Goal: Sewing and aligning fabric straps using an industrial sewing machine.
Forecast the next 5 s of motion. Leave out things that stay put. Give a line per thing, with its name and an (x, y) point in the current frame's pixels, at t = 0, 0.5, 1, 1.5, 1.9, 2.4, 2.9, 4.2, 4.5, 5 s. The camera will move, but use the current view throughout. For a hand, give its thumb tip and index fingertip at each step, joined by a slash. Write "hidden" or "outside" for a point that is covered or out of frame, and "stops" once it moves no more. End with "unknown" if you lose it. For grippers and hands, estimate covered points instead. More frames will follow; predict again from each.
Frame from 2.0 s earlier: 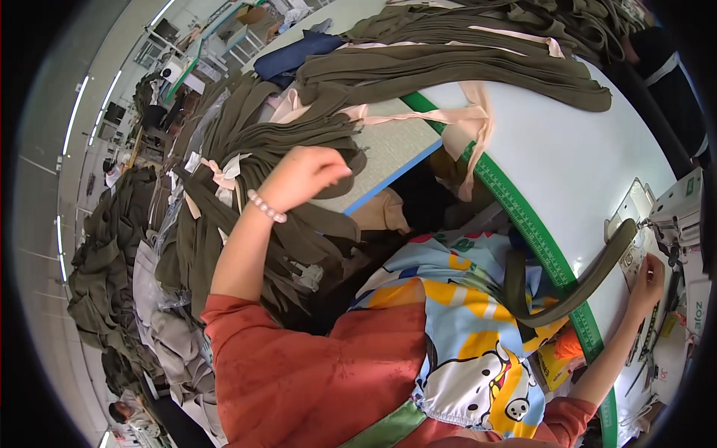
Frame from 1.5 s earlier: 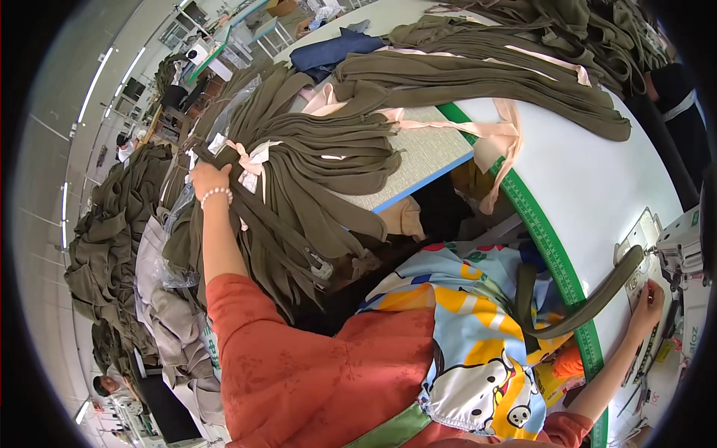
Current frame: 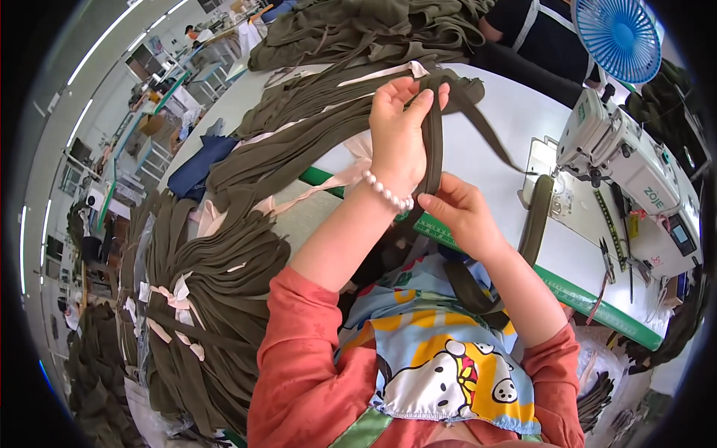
olive green zipper tape: (435, 123) (475, 127) (493, 239) (470, 193) (431, 162) (439, 175) (438, 184) (424, 167) (434, 209) (421, 213)
olive green fabric piece: hidden hidden hidden hidden (267, 103) (280, 90) (306, 74) (331, 240) (409, 317) (310, 370)
left hand: (428, 93)/(415, 82) (407, 166)/(401, 152) (480, 229)/(477, 237) (450, 187)/(445, 194) (305, 103)/(296, 96) (274, 98)/(267, 92) (305, 82)/(305, 76) (306, 167)/(318, 150) (383, 306)/(381, 305) (284, 361)/(288, 360)
right hand: (424, 195)/(419, 184) (503, 178)/(495, 173) (510, 244)/(507, 236) (580, 236)/(576, 226) (527, 191)/(519, 182) (520, 197)/(514, 194) (519, 197)/(515, 195) (517, 183)/(511, 176) (517, 180)/(510, 173) (520, 178)/(514, 170)

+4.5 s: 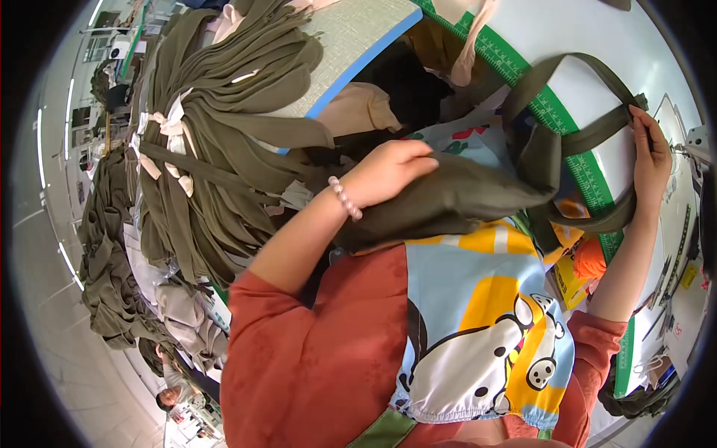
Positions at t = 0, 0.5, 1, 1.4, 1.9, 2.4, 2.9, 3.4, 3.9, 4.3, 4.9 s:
olive green zipper tape: (532, 81) (512, 78) (544, 69) (545, 65) (531, 75) (535, 71) (549, 70) (532, 125) (582, 213) (622, 250) hidden
olive green fabric piece: (459, 196) (321, 209) hidden hidden hidden hidden hidden hidden hidden hidden hidden
left hand: (431, 167)/(429, 165) (296, 195)/(301, 194) (374, 139)/(376, 139) (410, 140)/(413, 139) (408, 139)/(412, 137) (400, 133)/(404, 130) (421, 104)/(428, 96) (373, 100)/(377, 95) (591, 239)/(614, 185) (605, 261)/(597, 258) unknown
right hand: (639, 121)/(634, 106) (641, 121)/(637, 108) (617, 107)/(613, 98) (619, 102)/(614, 95) (616, 119)/(614, 110) (614, 111)/(612, 104) (614, 112)/(613, 99) (579, 178)/(573, 162) (569, 252)/(573, 246) outside outside

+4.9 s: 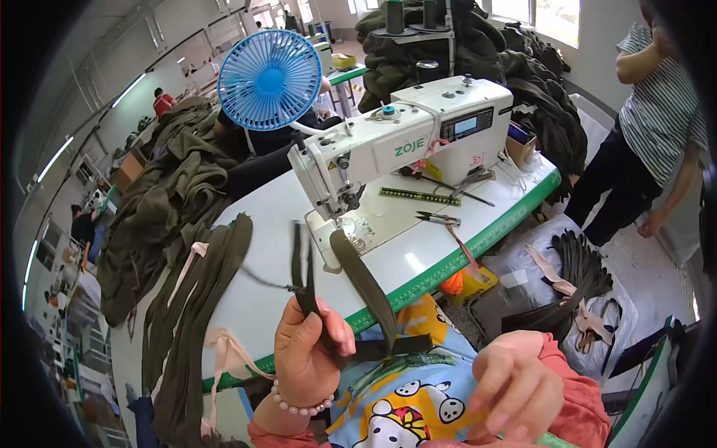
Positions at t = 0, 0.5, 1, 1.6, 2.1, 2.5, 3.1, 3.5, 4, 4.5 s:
olive green zipper tape: (308, 302) (343, 346) (351, 350) (358, 321) (304, 300) (305, 306) (376, 317) (384, 313) (385, 299) (385, 267)
left hand: (317, 324)/(322, 312) (262, 268)/(258, 232) (112, 280)/(114, 266) (134, 263)/(146, 253) (177, 260)/(177, 252) (198, 269)/(191, 261) (349, 322)/(361, 317) (374, 317)/(381, 315) (376, 296)/(375, 299) (381, 267)/(375, 266)
right hand: (495, 433)/(506, 432) (391, 398)/(374, 397) (420, 363)/(417, 366) (440, 324)/(443, 328) (461, 319)/(461, 324) (464, 326)/(460, 334) (401, 325)/(382, 279) (385, 301)/(373, 271) (388, 284)/(383, 267) (395, 261)/(391, 249)

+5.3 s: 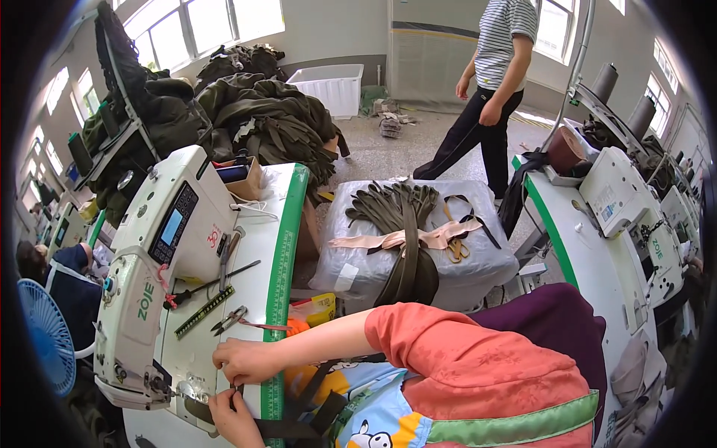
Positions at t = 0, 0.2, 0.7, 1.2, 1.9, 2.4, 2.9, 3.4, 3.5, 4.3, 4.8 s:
olive green zipper tape: (237, 392) (237, 394) (237, 387) (237, 389) (237, 384) (235, 380) stops
left hand: (237, 396)/(232, 395) (234, 400)/(230, 398) (243, 402)/(236, 392) (253, 405)/(241, 392) (279, 396)/(240, 391) (287, 395)/(238, 388) stops

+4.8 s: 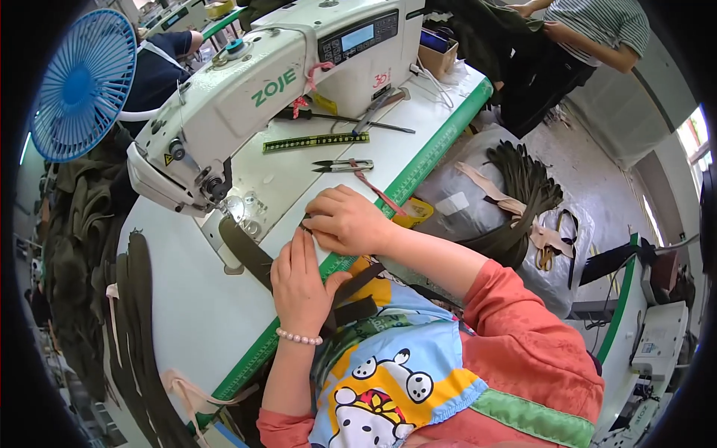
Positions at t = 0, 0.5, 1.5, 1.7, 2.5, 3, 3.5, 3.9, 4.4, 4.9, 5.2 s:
right hand: (317, 236)/(311, 227) (314, 181)/(301, 172) (324, 215)/(320, 209) (333, 226)/(319, 222) (333, 226)/(317, 220) (326, 222)/(321, 216) (322, 223)/(320, 217) (321, 223)/(319, 216) (325, 223)/(322, 219) (323, 220)/(321, 214) (317, 219)/(317, 213)

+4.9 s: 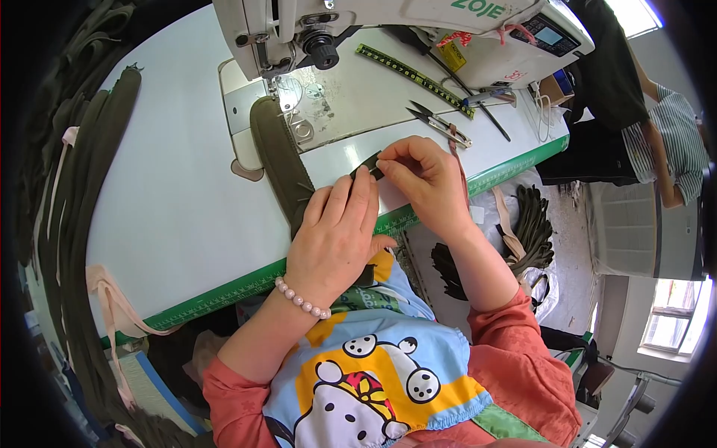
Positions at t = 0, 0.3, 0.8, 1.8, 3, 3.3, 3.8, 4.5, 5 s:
olive green zipper tape: (371, 166) (370, 169) (372, 168) (385, 157) (280, 296) (203, 388) (273, 322) (288, 300) (304, 328)
left hand: (384, 241)/(369, 184) (385, 241)/(370, 185) (386, 242)/(369, 186) (376, 181)/(371, 173) (185, 275)/(200, 242) (66, 267)/(69, 245) (256, 270)/(260, 255) (253, 240)/(256, 232) (298, 270)/(299, 264)
right hand: (386, 167)/(387, 160) (379, 162)/(382, 155) (390, 167)/(390, 161) (468, 101)/(469, 93) (313, 308)/(304, 297) (343, 408)/(328, 400) (281, 249)/(277, 254) (283, 290)/(301, 281) (309, 221)/(288, 216)

